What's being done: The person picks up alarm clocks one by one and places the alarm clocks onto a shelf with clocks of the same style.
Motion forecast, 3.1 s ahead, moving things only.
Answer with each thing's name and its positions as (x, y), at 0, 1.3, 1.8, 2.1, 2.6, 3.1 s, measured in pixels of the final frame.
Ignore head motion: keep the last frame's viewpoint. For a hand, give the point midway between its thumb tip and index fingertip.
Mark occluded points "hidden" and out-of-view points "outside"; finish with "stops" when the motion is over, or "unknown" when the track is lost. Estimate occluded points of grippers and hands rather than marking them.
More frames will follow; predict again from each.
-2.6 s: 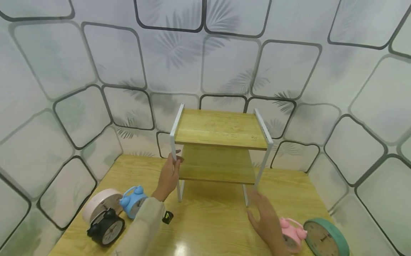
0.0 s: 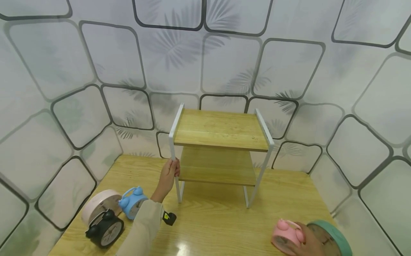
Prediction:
pink twin-bell alarm clock: (287, 237) (284, 234) (280, 231) stops
right hand: (288, 229) (288, 225) (281, 222) (281, 223) (284, 223) (279, 228)

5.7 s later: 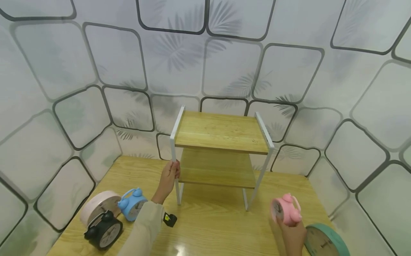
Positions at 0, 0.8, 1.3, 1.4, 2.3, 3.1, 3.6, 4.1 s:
pink twin-bell alarm clock: (286, 210) (285, 190) (281, 172) (281, 171) (265, 161) (247, 163) (244, 163) (241, 164)
right hand: (284, 206) (283, 188) (278, 170) (278, 169) (264, 163) (248, 159) unknown

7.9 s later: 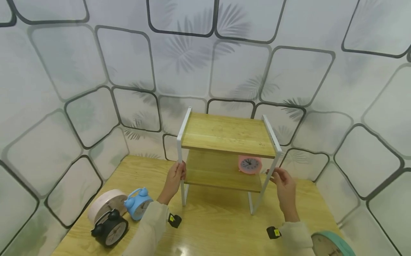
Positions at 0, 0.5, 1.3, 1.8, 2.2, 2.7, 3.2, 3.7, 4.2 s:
blue twin-bell alarm clock: (138, 204) (138, 204) (138, 204) (138, 204) (138, 204) (138, 204) (144, 202) stops
left hand: (184, 168) (186, 166) (183, 166) (172, 172) (155, 181) (147, 188) (147, 193) (146, 193) (146, 189)
right hand: (272, 170) (264, 178) (262, 181) stops

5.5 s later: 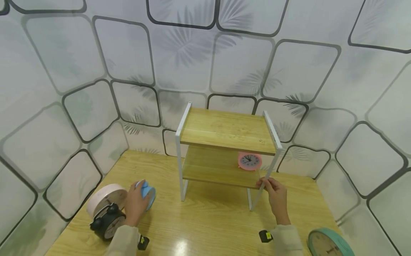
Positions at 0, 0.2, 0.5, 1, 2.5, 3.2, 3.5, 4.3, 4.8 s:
left hand: (146, 187) (147, 186) (144, 184) (144, 185) (141, 200) (143, 196) (144, 196) (144, 195) (147, 194)

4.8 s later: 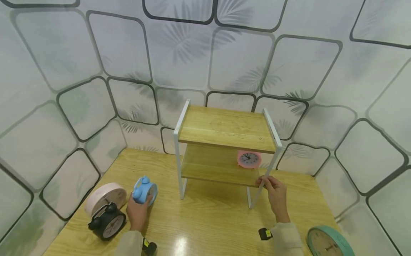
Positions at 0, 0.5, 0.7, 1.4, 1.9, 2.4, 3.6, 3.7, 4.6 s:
blue twin-bell alarm clock: (145, 191) (150, 177) (154, 172) (158, 182) (167, 186) (188, 184) (218, 164) stops
left hand: (146, 193) (152, 180) (154, 174) (158, 183) (167, 186) (187, 184) (216, 162) stops

